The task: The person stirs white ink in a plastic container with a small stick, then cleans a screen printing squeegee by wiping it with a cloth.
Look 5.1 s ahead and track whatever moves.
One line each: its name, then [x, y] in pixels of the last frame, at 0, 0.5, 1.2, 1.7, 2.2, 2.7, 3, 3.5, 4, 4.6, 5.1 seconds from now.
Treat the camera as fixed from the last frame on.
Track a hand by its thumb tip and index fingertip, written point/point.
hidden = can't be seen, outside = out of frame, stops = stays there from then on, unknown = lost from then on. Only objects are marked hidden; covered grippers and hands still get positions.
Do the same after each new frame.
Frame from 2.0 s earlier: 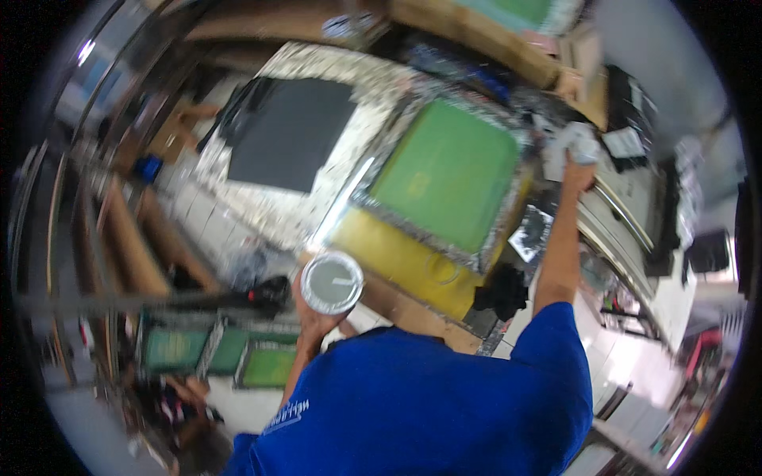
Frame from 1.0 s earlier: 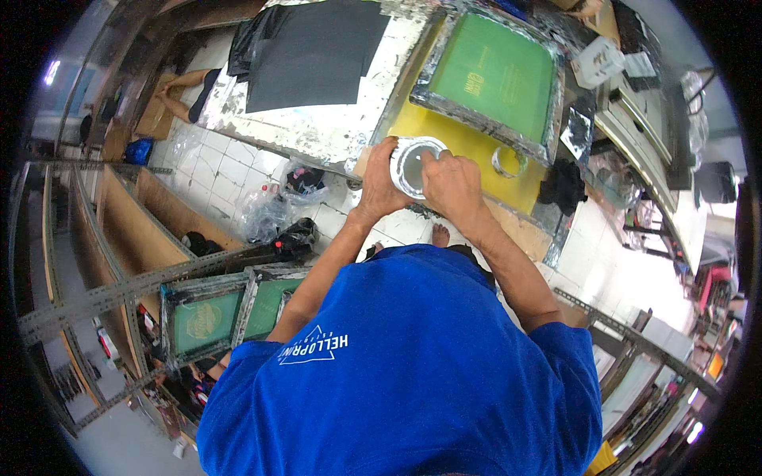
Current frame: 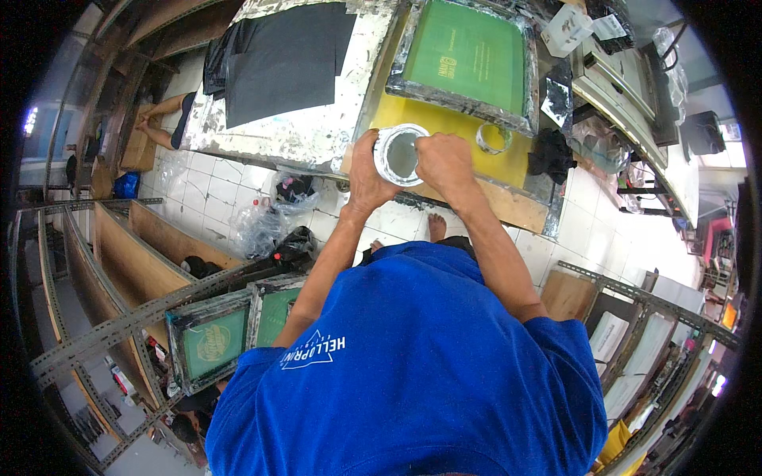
white plastic ink container: [401, 155] [399, 155] [398, 154] [392, 151] stops
small stirring stick: [413, 145] [411, 157] [405, 156] [405, 156] [396, 143] [389, 144] [388, 146] [401, 143] [398, 150] [401, 159] [389, 148]
right hand: [425, 158]/[426, 154] [419, 164]/[422, 161] [412, 164]/[415, 159] [412, 167]/[417, 160] [403, 158]/[406, 155] [393, 154]/[399, 155] [396, 160]/[399, 156] [405, 159]/[408, 153] [405, 164]/[410, 157] [406, 165]/[410, 160] [398, 159]/[400, 153]

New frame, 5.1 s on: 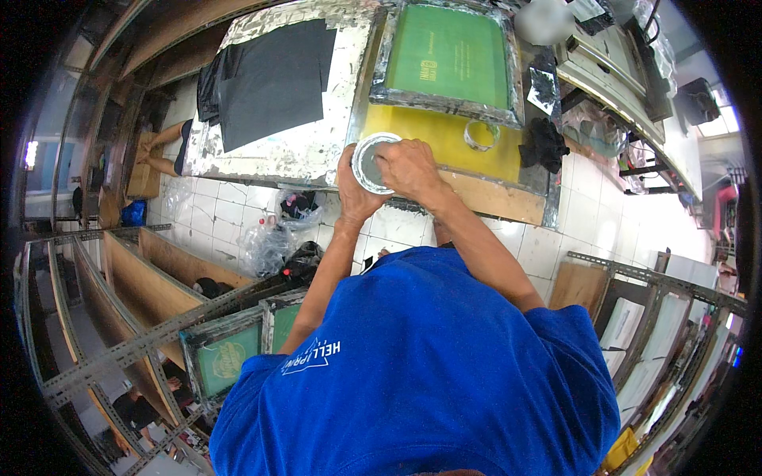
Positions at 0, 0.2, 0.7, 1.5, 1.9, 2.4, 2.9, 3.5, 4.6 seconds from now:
white plastic ink container: [377, 163] [377, 163] [377, 163] [377, 163] [377, 164] [378, 165] [377, 163] [369, 149] [327, 197]
small stirring stick: [377, 157] [379, 156] [384, 152] hidden hidden [385, 166] [390, 155] [397, 138] [337, 178]
left hand: [402, 182]/[367, 150] [402, 182]/[366, 148] [401, 183]/[361, 147] [400, 186]/[353, 148] [401, 186]/[355, 148] [405, 191]/[356, 145] [405, 188]/[360, 145] [401, 167]/[342, 141] [356, 206]/[301, 209]
right hand: [387, 167]/[389, 160] [391, 163]/[393, 156] [391, 165]/[396, 161] [394, 179]/[398, 173] [393, 175]/[400, 169] [391, 175]/[396, 168] [392, 169]/[397, 164] [412, 127]/[425, 88] [547, 17]/[559, 5]

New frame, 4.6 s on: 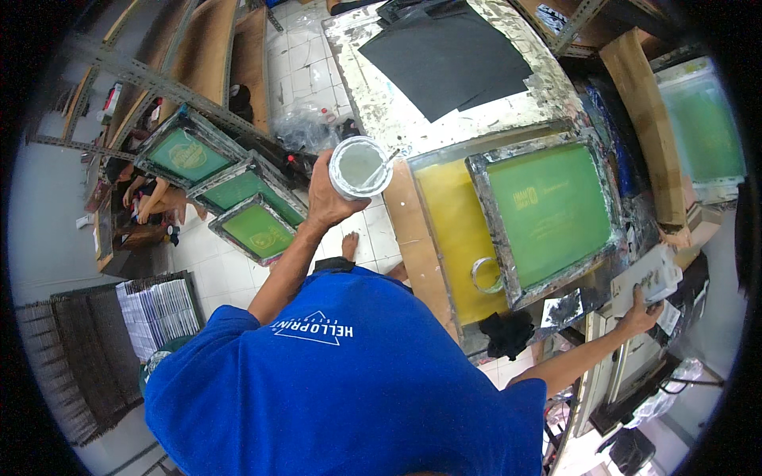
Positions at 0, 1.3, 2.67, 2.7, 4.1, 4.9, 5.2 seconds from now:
white plastic ink container: [360, 168] [392, 197] [390, 192] [389, 193] [364, 173] [405, 185] [385, 177]
small stirring stick: [381, 168] hidden hidden hidden hidden [409, 196] [388, 185]
translucent white plastic jug: [645, 281] [407, 229] [402, 224] [402, 224] [634, 281] stops
left hand: [366, 197]/[337, 152] [386, 213]/[382, 163] [384, 215]/[381, 162] [384, 216]/[381, 162] [377, 202]/[351, 149] [402, 204]/[393, 151] [382, 196]/[371, 145]
right hand: [637, 285]/[655, 291] [413, 257]/[420, 242] [415, 252]/[418, 234] [415, 252]/[418, 234] [631, 281]/[641, 293] [418, 205]/[423, 204] [391, 195]/[393, 193]

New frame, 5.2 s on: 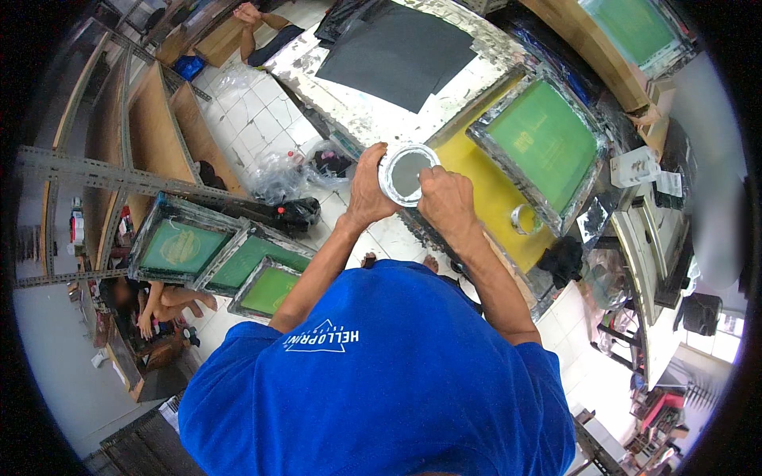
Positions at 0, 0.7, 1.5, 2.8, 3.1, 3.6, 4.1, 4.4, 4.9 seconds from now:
white plastic ink container: [408, 175] [370, 183] [364, 187] [351, 190] [351, 190] [355, 187] stops
small stirring stick: [418, 178] [379, 176] [363, 191] [353, 191] [353, 194] [360, 174] [355, 188] [360, 189] [363, 178]
left hand: [410, 194]/[386, 149] [380, 201]/[348, 159] [374, 204]/[341, 165] [363, 210]/[328, 171] [361, 210]/[328, 171] [364, 210]/[332, 169] [367, 210]/[331, 169] [369, 210]/[330, 170] [375, 213]/[336, 167]
right hand: [425, 186]/[426, 184] [383, 180]/[388, 179] [375, 184]/[378, 183] [361, 187]/[367, 186] [362, 187]/[366, 186] [363, 179]/[367, 177] [364, 184]/[370, 183] stops

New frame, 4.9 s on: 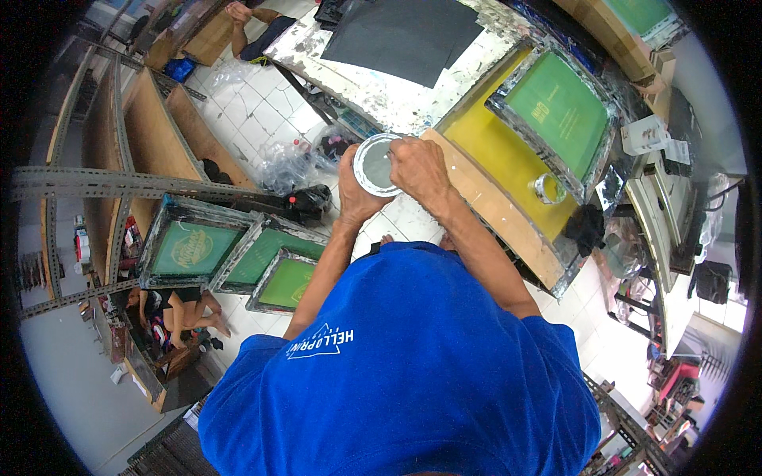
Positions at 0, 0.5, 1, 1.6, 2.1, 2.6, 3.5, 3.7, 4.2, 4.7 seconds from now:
white plastic ink container: [381, 164] [382, 166] [369, 186] [382, 218] [422, 244] [440, 249] [448, 261] [445, 272] [441, 302] [442, 294]
small stirring stick: [388, 155] [391, 167] [378, 173] [386, 216] [415, 234] [448, 254] [451, 273] [452, 276] [452, 296] [465, 293]
left hand: [402, 191]/[358, 145] [397, 190]/[360, 151] [385, 209]/[350, 169] [397, 239]/[365, 198] [431, 265]/[398, 220] [447, 272]/[416, 224] [448, 277]/[429, 237] [441, 284]/[423, 249] [445, 309]/[427, 282] [445, 306]/[426, 272]
right hand: [393, 162]/[397, 159] [395, 165]/[400, 164] [384, 179]/[389, 178] [396, 217]/[398, 215] [436, 251]/[440, 247] [454, 264]/[455, 260] [462, 261]/[465, 258] [456, 275]/[459, 273] [457, 296]/[458, 293] [457, 290]/[460, 285]

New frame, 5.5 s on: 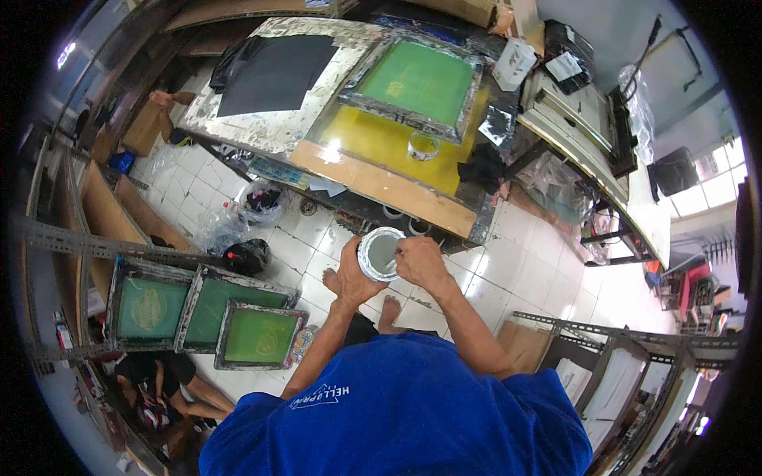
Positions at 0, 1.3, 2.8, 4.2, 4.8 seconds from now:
white plastic ink container: [382, 253] [463, 163] [475, 94] hidden hidden
small stirring stick: [394, 257] [469, 160] hidden hidden hidden
left hand: [390, 277]/[359, 238] [463, 199]/[429, 143] [320, 318]/[301, 313] [351, 274]/[350, 260] [355, 271]/[354, 256]
right hand: [398, 252]/[400, 250] [449, 194]/[480, 141] [447, 217]/[454, 201] [379, 203]/[389, 195] [397, 182]/[405, 174]

